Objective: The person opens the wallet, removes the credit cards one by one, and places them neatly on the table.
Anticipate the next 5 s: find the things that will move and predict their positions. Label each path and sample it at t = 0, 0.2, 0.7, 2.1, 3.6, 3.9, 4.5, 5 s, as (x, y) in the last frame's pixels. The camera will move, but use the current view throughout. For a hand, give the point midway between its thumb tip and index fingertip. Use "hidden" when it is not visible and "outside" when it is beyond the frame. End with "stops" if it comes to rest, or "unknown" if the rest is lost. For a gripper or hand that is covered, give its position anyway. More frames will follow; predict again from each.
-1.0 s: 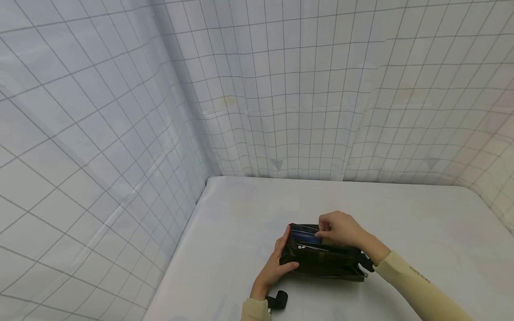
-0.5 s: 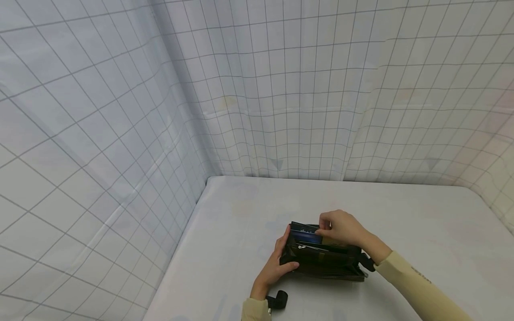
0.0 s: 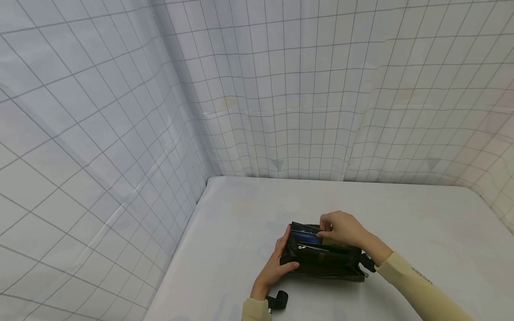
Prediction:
dark VIP card: (307, 228) (307, 227) (307, 228) (311, 223) (327, 212) (334, 210) (351, 211) (362, 215)
right hand: (313, 234) (313, 234) (312, 230) (313, 219) (330, 206) (337, 204) (353, 205) (364, 210)

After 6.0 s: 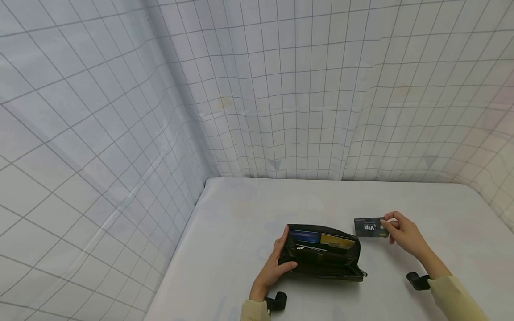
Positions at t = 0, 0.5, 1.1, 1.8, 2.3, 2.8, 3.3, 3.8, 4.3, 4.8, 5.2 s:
dark VIP card: (371, 227) (374, 233) stops
right hand: (372, 220) (376, 225) (377, 229) (381, 233) stops

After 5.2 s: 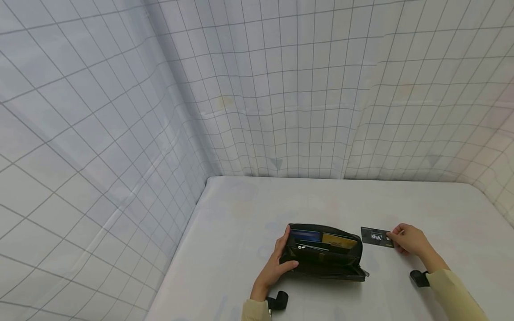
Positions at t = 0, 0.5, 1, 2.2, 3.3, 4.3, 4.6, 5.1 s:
right hand: (383, 236) (382, 236) (375, 229) (336, 239) (341, 242) (340, 241) (339, 240) (340, 237)

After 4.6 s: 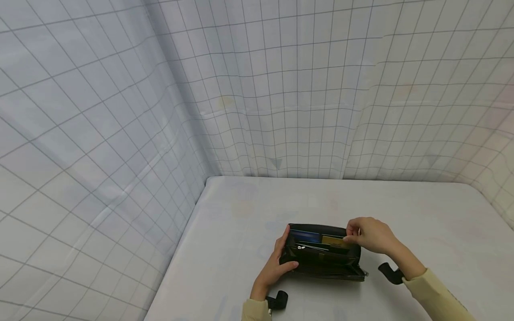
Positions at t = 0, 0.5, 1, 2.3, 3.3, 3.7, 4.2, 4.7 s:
right hand: (338, 239) (339, 236) (340, 240) (346, 239) (346, 237) (346, 235) stops

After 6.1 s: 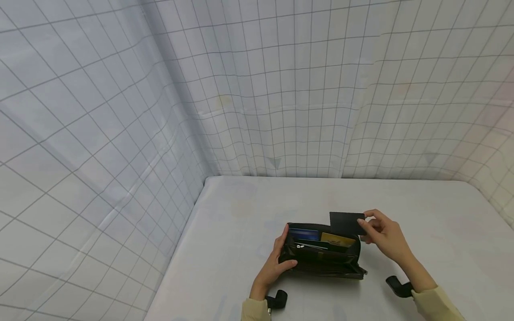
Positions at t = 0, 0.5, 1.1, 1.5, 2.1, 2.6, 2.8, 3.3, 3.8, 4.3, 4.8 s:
plain black card: (347, 223) (360, 215) (378, 214) (390, 220) (406, 230) (409, 234) stops
right hand: (351, 220) (365, 215) (383, 213) (395, 217) (411, 228) (414, 231) (413, 232) (414, 233) (414, 236) (415, 237) (413, 241)

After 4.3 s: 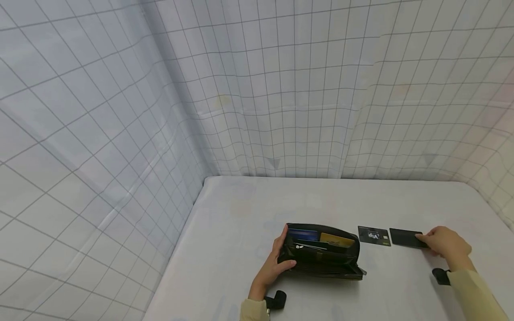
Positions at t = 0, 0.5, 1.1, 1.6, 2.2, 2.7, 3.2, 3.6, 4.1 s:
right hand: (414, 238) (412, 242) (402, 232) (341, 219) (310, 236) stops

